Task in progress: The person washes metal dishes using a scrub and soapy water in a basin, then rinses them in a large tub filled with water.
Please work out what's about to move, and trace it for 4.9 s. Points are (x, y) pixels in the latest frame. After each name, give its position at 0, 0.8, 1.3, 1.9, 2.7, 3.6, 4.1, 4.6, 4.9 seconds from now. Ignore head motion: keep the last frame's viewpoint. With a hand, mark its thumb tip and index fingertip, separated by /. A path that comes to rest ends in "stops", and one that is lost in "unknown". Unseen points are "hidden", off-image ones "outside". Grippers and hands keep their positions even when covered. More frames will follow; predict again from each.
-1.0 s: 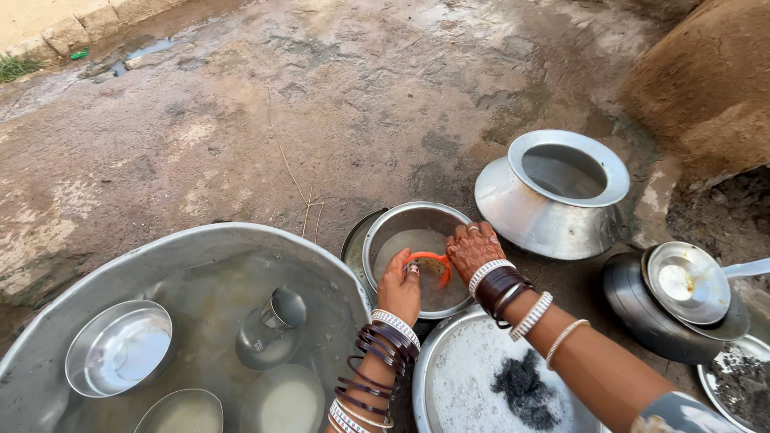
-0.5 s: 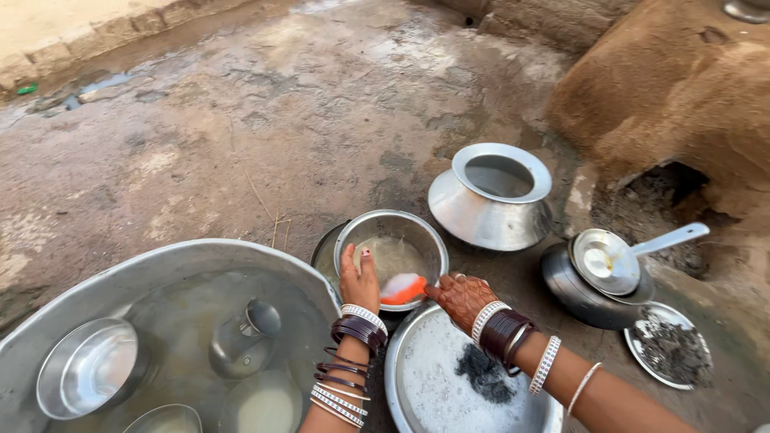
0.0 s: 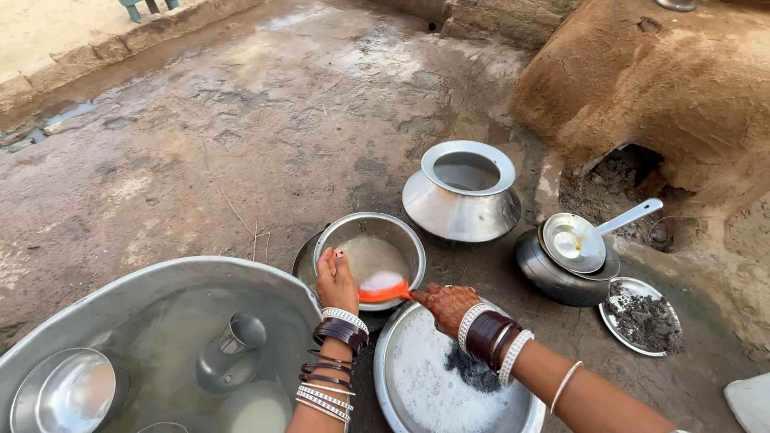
orange plastic tea strainer: (385, 287) (397, 283) (432, 338) (452, 346) (445, 334) (448, 328) (448, 331) (456, 325) (459, 338)
dark steel wool scrubber: (474, 367) (474, 367) (463, 348) (443, 351) (432, 356) (432, 339) (439, 339) (468, 331) (486, 326)
left hand: (339, 253)/(331, 249) (389, 278)/(376, 251) (420, 339)/(417, 310) (434, 320)/(449, 324) (428, 308)/(445, 315) (418, 310)/(443, 314) (418, 316)/(441, 316) (412, 306)/(451, 307) (439, 316)/(432, 312)
right hand: (443, 300)/(415, 284) (434, 314)/(407, 331) (456, 362)/(463, 332) (444, 346)/(443, 339) (444, 363)/(432, 339) (436, 338)/(431, 326) (443, 340)/(437, 326) (428, 317)/(452, 314) (470, 306)/(458, 315)

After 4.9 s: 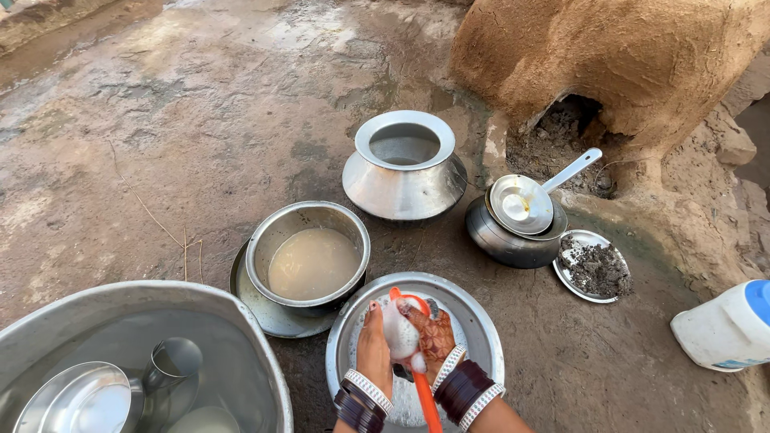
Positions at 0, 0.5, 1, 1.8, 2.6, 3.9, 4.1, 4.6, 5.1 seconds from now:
orange plastic tea strainer: (404, 330) (402, 329) (377, 319) (398, 337) (385, 323) (331, 309) (315, 296) (304, 277) (315, 266)
dark steel wool scrubber: (431, 313) (432, 315) (388, 324) (408, 309) (397, 331) (400, 362) stops
left hand: (380, 311)/(377, 306) (373, 313)/(384, 307) (369, 330)/(380, 320) (395, 332)/(405, 320) (382, 330)/(395, 321) (217, 336)/(220, 326) (207, 360)/(223, 353) (228, 301)/(233, 289) (255, 279)/(276, 274)
right hand: (411, 296)/(403, 305) (435, 298)/(422, 297) (382, 323)/(381, 310) (401, 299)/(408, 294) (394, 328)/(397, 323) (356, 270)/(334, 281) (337, 255)/(319, 265) (315, 257)/(307, 250) (313, 278)/(319, 254)

